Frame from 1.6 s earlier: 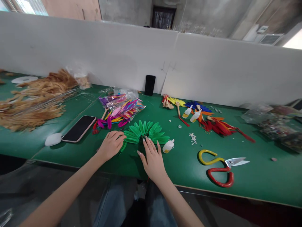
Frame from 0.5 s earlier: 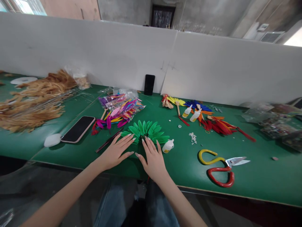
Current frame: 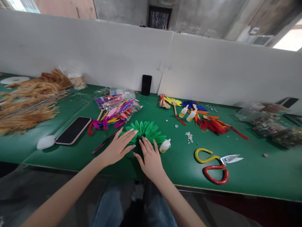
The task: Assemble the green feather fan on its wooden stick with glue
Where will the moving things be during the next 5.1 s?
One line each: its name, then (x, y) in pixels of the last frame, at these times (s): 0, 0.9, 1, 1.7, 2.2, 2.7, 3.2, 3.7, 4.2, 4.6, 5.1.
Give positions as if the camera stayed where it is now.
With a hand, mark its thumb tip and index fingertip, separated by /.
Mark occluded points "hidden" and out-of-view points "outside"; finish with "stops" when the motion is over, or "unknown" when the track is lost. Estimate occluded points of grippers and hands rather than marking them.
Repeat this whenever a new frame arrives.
small white glue bottle with yellow label: (165, 146) (165, 146) (165, 146) (165, 146) (165, 146) (165, 146) (165, 146) (165, 145) (154, 166) (131, 165) (149, 159)
left hand: (134, 147)/(139, 133) (141, 142)/(147, 131) (141, 145)/(147, 133) (142, 153)/(148, 138) (139, 146)/(145, 134) (140, 152)/(145, 137) (133, 144)/(136, 130) (132, 157)/(138, 152) (139, 162)/(150, 181) (130, 157)/(129, 172) (144, 147)/(146, 151)

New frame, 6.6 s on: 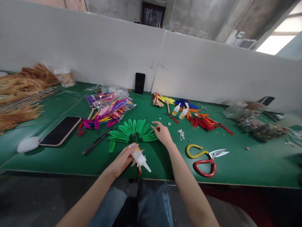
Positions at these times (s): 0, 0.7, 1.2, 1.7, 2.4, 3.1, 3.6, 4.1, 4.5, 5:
small white glue bottle with yellow label: (140, 158) (140, 158) (139, 158) (140, 158) (140, 158) (140, 158) (140, 158) (135, 151) (135, 139) (140, 142)
left hand: (137, 145)/(139, 148) (137, 146)/(139, 147) (137, 146)/(139, 147) (135, 146)/(139, 148) (137, 146)/(140, 148) (138, 146)/(140, 147) (137, 147)/(139, 148) (130, 142)/(132, 145) (130, 132)/(131, 132) (135, 134)/(137, 138)
right hand: (153, 127)/(152, 124) (158, 127)/(155, 123) (195, 178)/(193, 163) (156, 139)/(160, 146) (152, 136)/(147, 141) (193, 179)/(187, 171) (162, 133)/(159, 133) (143, 121)/(145, 123) (145, 121)/(146, 123) (146, 121)/(146, 123)

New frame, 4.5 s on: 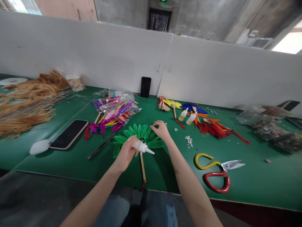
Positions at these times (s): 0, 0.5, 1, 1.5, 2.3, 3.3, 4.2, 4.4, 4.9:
small white glue bottle with yellow label: (141, 146) (145, 150) (134, 136) (138, 134) (118, 159) (118, 162) (133, 130) (136, 132) (138, 130)
left hand: (135, 138)/(136, 138) (140, 141)/(142, 144) (129, 130)/(130, 132) (132, 128)/(135, 130) (113, 149)/(114, 151) (112, 152)/(114, 152) (138, 129)/(132, 129) (141, 133)/(136, 130) (142, 132)/(138, 127)
right hand: (151, 126)/(152, 128) (151, 126)/(152, 128) (156, 123)/(155, 125) (157, 121)/(156, 124) (137, 161)/(139, 142) (141, 157)/(142, 141) (132, 136)/(133, 135) (135, 137)/(135, 135) (136, 136)/(137, 132)

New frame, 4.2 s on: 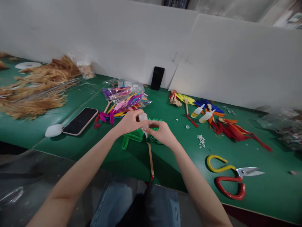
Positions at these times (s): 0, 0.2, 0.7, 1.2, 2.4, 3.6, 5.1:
small white glue bottle with yellow label: (144, 123) (146, 125) (149, 124) (155, 125) stops
left hand: (150, 122)/(142, 122) (152, 127)/(146, 123) (153, 126)/(149, 120) (134, 112)/(134, 116) (154, 131)/(156, 122) (154, 130)/(156, 121) (145, 117)/(152, 115)
right hand: (142, 129)/(143, 129) (145, 131)/(145, 128) (147, 130)/(147, 126) (151, 126)/(151, 121) (151, 129)/(150, 125) (151, 128)/(150, 124) (148, 130)/(148, 125)

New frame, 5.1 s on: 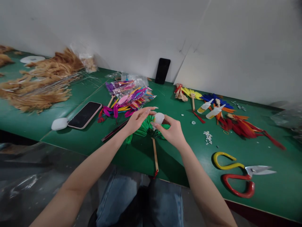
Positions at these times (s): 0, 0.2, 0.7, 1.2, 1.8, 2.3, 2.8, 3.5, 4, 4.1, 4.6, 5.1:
small white glue bottle with yellow label: (158, 120) (155, 123) (153, 124) (153, 126) (154, 125) (155, 124) (157, 122) (155, 124) (158, 121) (158, 121) (157, 122) (157, 123)
left hand: (150, 111)/(157, 109) (150, 111)/(157, 109) (150, 111)/(158, 110) (150, 111)/(158, 110) (149, 111)/(157, 110) (150, 111)/(158, 110) (150, 111)/(157, 110) (150, 111)/(158, 111) (149, 111)/(156, 110) (149, 111)/(157, 110) (159, 128)/(162, 116) (159, 127)/(161, 117)
right hand: (152, 124)/(153, 119) (150, 127)/(151, 121) (148, 129)/(150, 124) (148, 131)/(149, 127) (149, 130)/(150, 126) (150, 129)/(151, 124) (151, 127)/(153, 122) (150, 128)/(150, 123) (153, 124)/(153, 119) (153, 124)/(153, 120) (153, 126)/(153, 122) (153, 125)/(154, 124)

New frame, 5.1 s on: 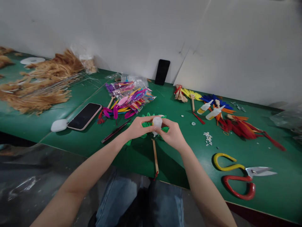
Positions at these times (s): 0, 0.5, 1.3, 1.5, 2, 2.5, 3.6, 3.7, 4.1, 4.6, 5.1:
left hand: (159, 129)/(161, 118) (156, 127)/(161, 115) (149, 113)/(157, 113) (149, 113)/(157, 113) (149, 112)/(156, 112) stops
right hand: (153, 127)/(154, 125) (151, 128)/(152, 123) (150, 130)/(151, 127) (151, 130)/(152, 126) (152, 128)/(153, 124) (150, 132)/(150, 128) (150, 131)/(151, 128) (150, 130)/(152, 127) (149, 132)/(150, 129) (152, 129)/(153, 125) (153, 129)/(154, 124)

